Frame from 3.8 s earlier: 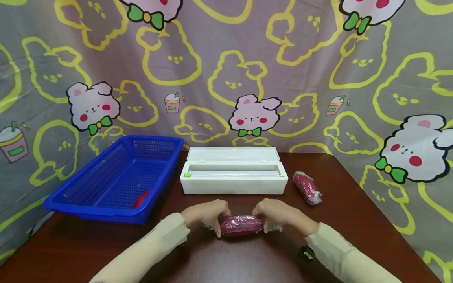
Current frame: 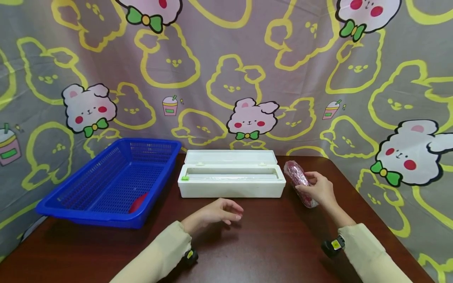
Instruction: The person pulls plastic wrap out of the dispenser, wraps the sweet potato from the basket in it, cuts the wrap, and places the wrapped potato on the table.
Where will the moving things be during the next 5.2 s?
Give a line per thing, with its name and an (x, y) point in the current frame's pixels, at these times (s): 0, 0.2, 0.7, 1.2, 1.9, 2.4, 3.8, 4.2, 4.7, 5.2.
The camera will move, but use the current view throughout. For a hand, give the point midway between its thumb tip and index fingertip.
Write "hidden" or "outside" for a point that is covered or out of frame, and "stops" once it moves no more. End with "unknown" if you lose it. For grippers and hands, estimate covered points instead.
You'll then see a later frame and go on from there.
plastic-wrapped sweet potato: (297, 178) (295, 180) (292, 181) (290, 182) (288, 186) hidden hidden hidden hidden hidden
left hand: (241, 216) (241, 216) (242, 218) (243, 218) (232, 198) (216, 180) (195, 179) (195, 177) (195, 172) (196, 172)
right hand: (302, 181) (299, 181) (293, 184) (291, 186) (286, 190) (270, 179) (268, 180) (267, 179) (266, 177) (265, 174)

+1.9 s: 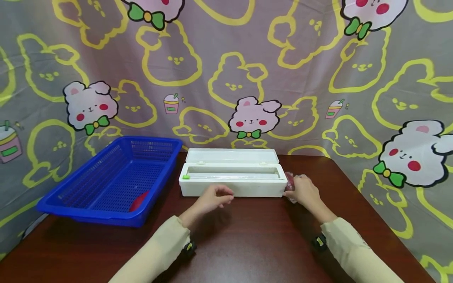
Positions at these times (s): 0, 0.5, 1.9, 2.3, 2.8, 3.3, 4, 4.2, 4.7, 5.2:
sheet of clear plastic wrap: hidden hidden (233, 178) (233, 178) (232, 175) (234, 172) (234, 172) (233, 172) (233, 169) (232, 168)
left hand: (233, 197) (218, 179) (196, 178) (196, 176) (196, 171) (197, 171) (197, 166) (196, 166) (196, 164) (196, 160)
right hand: (288, 190) (271, 178) (270, 179) (269, 178) (267, 176) (267, 173) (268, 171) (268, 170) (269, 165) (269, 162)

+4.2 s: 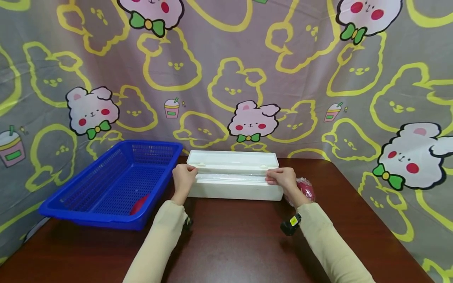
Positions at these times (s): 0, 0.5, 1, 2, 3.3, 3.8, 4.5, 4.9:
sheet of clear plastic wrap: (233, 175) (232, 172) (232, 171) (232, 167) (233, 163) (232, 160) (233, 156) (233, 153)
left hand: (196, 169) (195, 167) (196, 163) (196, 155) (193, 146) (192, 143) (191, 137) (192, 129)
right hand: (268, 172) (268, 168) (268, 164) (270, 157) (272, 146) (273, 143) (274, 136) (275, 131)

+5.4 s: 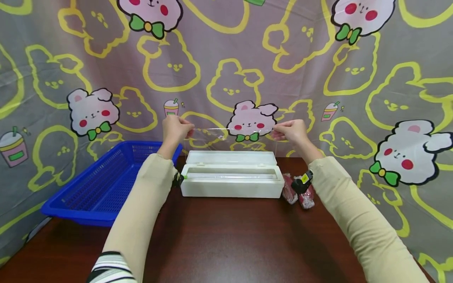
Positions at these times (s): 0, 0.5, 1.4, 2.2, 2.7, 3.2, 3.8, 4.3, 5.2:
sheet of clear plastic wrap: (232, 150) (233, 148) (234, 145) (234, 147) (235, 155) (239, 187) (239, 226) (237, 224) (236, 224)
left hand: (192, 126) (192, 122) (194, 116) (192, 118) (189, 133) (193, 195) (197, 249) stops
right hand: (274, 127) (275, 124) (279, 117) (282, 118) (293, 130) (300, 182) (289, 235) (284, 240) (282, 243)

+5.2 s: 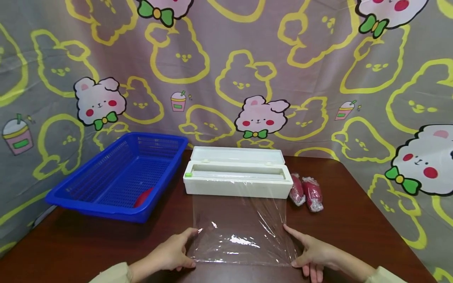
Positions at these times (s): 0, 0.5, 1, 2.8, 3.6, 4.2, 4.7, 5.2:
bare red sweet potato: (144, 198) (144, 198) (144, 198) (146, 195) (142, 179) (159, 163) (195, 176) (225, 204)
left hand: (197, 250) (184, 209) (158, 176) (144, 195) (139, 174) (156, 158) (191, 172) (224, 200)

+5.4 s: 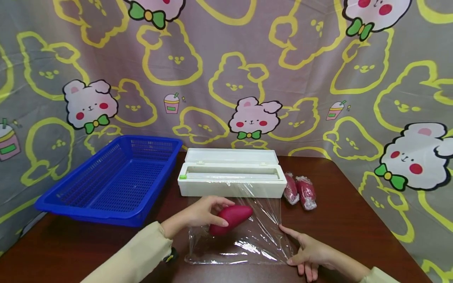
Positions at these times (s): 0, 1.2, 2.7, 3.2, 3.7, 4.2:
bare red sweet potato: (231, 219) (240, 235) stops
sheet of clear plastic wrap: (236, 224) (236, 224) (237, 220) (237, 219) (238, 217) (237, 213)
left hand: (232, 215) (241, 230) (195, 267) (196, 259) (197, 251) (198, 237)
right hand: (284, 245) (283, 246) (291, 258) (289, 248) (290, 247) (288, 236)

